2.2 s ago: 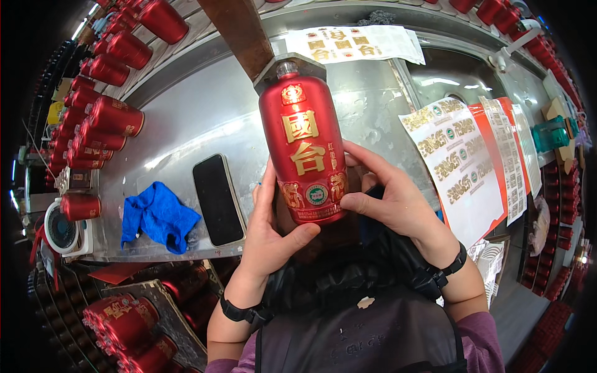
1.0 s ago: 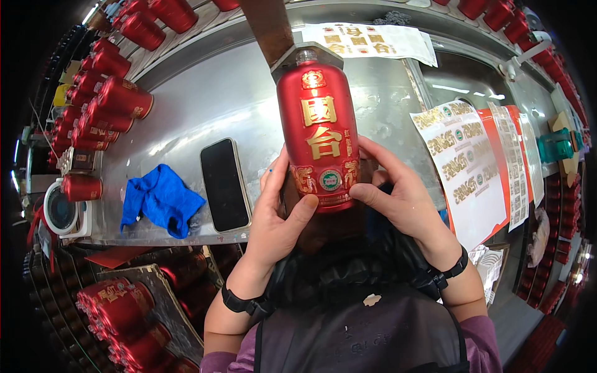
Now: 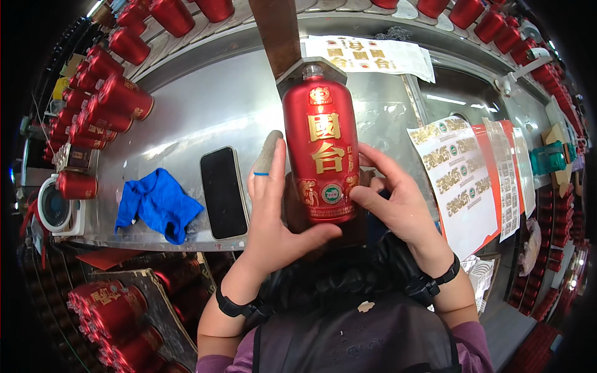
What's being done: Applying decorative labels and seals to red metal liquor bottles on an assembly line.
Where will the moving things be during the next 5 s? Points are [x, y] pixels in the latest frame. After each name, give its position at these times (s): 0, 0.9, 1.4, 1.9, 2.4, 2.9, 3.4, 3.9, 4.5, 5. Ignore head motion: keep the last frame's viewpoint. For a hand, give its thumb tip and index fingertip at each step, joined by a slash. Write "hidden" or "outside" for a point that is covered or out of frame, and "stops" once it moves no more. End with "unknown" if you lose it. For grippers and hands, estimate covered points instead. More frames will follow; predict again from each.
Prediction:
red liquor bottle with gold characters: [322, 145] [322, 148] [321, 148] [309, 150] [309, 150] [316, 147] [319, 149] [328, 147] [328, 147] [331, 143]
dark blue scraper card: [375, 191] [393, 179] [389, 178] [372, 185] [380, 174] [360, 198] [367, 168] [415, 158] [414, 173] [367, 217]
left hand: [337, 226]/[279, 142] [343, 215]/[282, 127] [338, 224]/[282, 132] [325, 223]/[281, 140] [320, 220]/[279, 137] [322, 219]/[277, 134] [332, 217]/[280, 139] [338, 213]/[285, 136] [336, 196]/[297, 133] [356, 213]/[283, 131]
right hand: [349, 194]/[357, 147] [383, 160]/[377, 137] [384, 176]/[386, 157] [373, 193]/[372, 170] [380, 175]/[375, 156] [376, 174]/[367, 156] [381, 173]/[372, 153] [413, 167]/[411, 144] [410, 184]/[412, 160] [379, 237]/[348, 209]

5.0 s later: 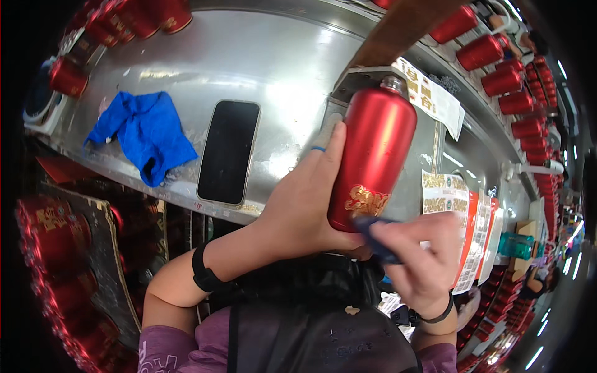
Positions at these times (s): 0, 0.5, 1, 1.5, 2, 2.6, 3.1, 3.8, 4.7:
red liquor bottle with gold characters: [373, 156] [385, 155] [385, 157] [377, 157] [375, 157] [368, 155] [368, 157] [373, 158] [344, 150]
dark blue scraper card: [376, 237] [382, 223] [388, 225] [397, 208] [430, 182] [367, 238] [373, 225] [389, 216] [462, 215]
left hand: [360, 227]/[336, 120] [372, 242]/[341, 123] [368, 237]/[342, 124] [357, 229]/[334, 122] [350, 228]/[337, 127] [348, 224]/[339, 127] [344, 224]/[334, 124] [349, 226]/[346, 130] [328, 219]/[315, 128]
right hand: [379, 259]/[373, 225] [384, 232]/[378, 204] [400, 214]/[396, 191] [392, 234]/[377, 211] [418, 197]/[423, 175] [378, 251]/[372, 236] [379, 242]/[376, 222] [385, 241]/[377, 219] [465, 216]/[476, 190]

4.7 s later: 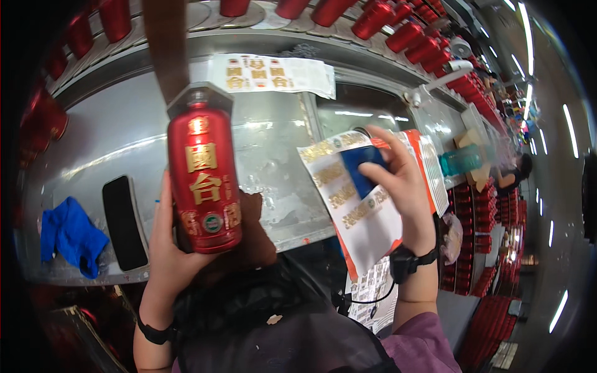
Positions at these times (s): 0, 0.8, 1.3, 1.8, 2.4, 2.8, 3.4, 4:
red liquor bottle with gold characters: [204, 175] [180, 177] [180, 177] [186, 175] [201, 172] stops
dark blue scraper card: [363, 168] [425, 243] [432, 227] [434, 230] hidden hidden [288, 246] [288, 246]
thin gold decal strip: hidden hidden hidden hidden hidden [273, 267] [241, 246] [227, 249]
left hand: [224, 241]/[168, 172] [190, 255]/[149, 193] [191, 255]/[147, 193] [191, 252]/[147, 190] [217, 287]/[191, 231] [262, 278]/[262, 265] [224, 248]/[220, 237] [209, 260]/[202, 252]
right hand: [365, 166]/[367, 135] [433, 224]/[423, 230] [438, 208]/[434, 214] [436, 214]/[433, 218] [400, 220]/[403, 211] [294, 272]/[286, 258] [252, 257]/[239, 239] [254, 252]/[251, 243]

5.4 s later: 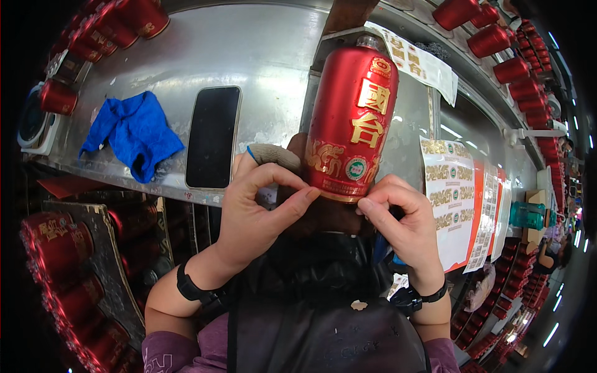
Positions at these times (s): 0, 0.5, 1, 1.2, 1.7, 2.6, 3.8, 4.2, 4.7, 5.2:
red liquor bottle with gold characters: [353, 121] [353, 121] [353, 121] [353, 121] [346, 119] [340, 118] [339, 119] [335, 116] [332, 119] [330, 117]
dark blue scraper card: [396, 212] [395, 211] [398, 207] [398, 205] [407, 209] [415, 215] [396, 206] [406, 216] [389, 205] [385, 199]
thin gold decal strip: [339, 198] [336, 195] [340, 193] [334, 190] [342, 191] [348, 197] [329, 198] [331, 199] [321, 199] [322, 197]
left hand: [312, 197]/[301, 189] [308, 192]/[296, 186] [301, 185]/[294, 183] [294, 180]/[289, 167] [324, 198]/[307, 137] [314, 236]/[338, 222] [308, 200]/[311, 132] [303, 201]/[302, 131] [300, 199]/[293, 132] [309, 227]/[334, 213]
right hand: [360, 205]/[363, 208] [360, 204]/[363, 206] [363, 202]/[371, 204] [364, 201]/[372, 203] [376, 204]/[382, 207] [382, 210]/[386, 212] [363, 203]/[368, 201] [369, 212]/[375, 210] [355, 203]/[360, 201] [352, 199]/[356, 195]

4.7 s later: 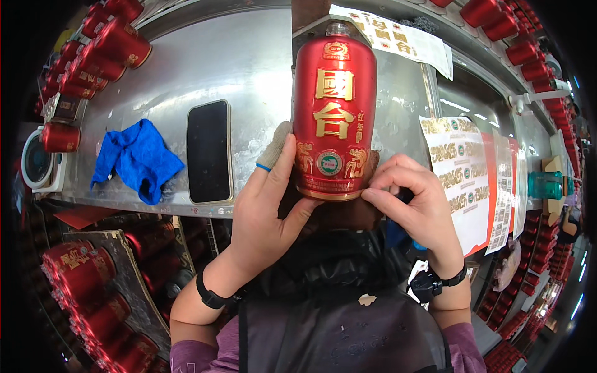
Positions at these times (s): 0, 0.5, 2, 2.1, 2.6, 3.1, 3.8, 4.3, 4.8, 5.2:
dark blue scraper card: [404, 195] [399, 189] [438, 208] [434, 203] [414, 197] [419, 203] [400, 184] [396, 188] [410, 196] [401, 187]
thin gold decal strip: [334, 197] [335, 194] [356, 198] [353, 197] [343, 196] [342, 197] [335, 195] [339, 198] [336, 197] [342, 197]
left hand: [313, 200]/[295, 135] [326, 226]/[348, 210] [323, 197]/[316, 138] [322, 197]/[315, 139] [318, 198]/[299, 139] [315, 193]/[296, 137] [326, 226]/[344, 213] [327, 208]/[333, 172] [315, 192]/[305, 139] [315, 216]/[322, 185]
right hand: [369, 197]/[374, 193] [365, 193]/[369, 187] [405, 209]/[410, 205] [401, 203]/[406, 200] [380, 197]/[386, 193] [383, 205]/[389, 201] [366, 190]/[368, 185] [364, 194]/[368, 189] [375, 203]/[381, 196] [363, 195]/[373, 190]

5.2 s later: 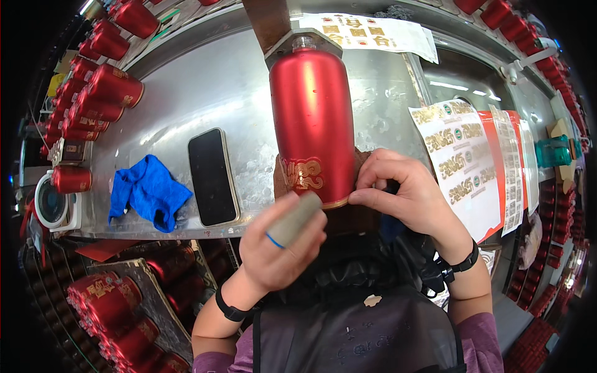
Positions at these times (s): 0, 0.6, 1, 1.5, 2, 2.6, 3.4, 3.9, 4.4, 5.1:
dark blue scraper card: [392, 186] [402, 191] [398, 188] [404, 189] [392, 183] [400, 189] [399, 192] [396, 190] [394, 186] [383, 178]
thin gold decal strip: [334, 204] [335, 204] [327, 205] [330, 204] [333, 203] [336, 203] [327, 205] [324, 204] stops
left hand: [312, 225]/[310, 196] [323, 205]/[312, 153] [319, 205]/[294, 152] [319, 204]/[294, 152] [316, 222]/[307, 192] [325, 204]/[325, 155] [319, 204]/[299, 151] [318, 202]/[294, 149] [312, 204]/[282, 151] [323, 201]/[266, 137]
right hand: [354, 199]/[364, 192] [364, 206]/[370, 199] [360, 201]/[367, 196] [372, 202]/[377, 198] [357, 197]/[364, 192] [367, 203]/[372, 198] [363, 206]/[365, 200] [361, 203]/[363, 199] [358, 197]/[362, 193] [350, 189]/[361, 185]

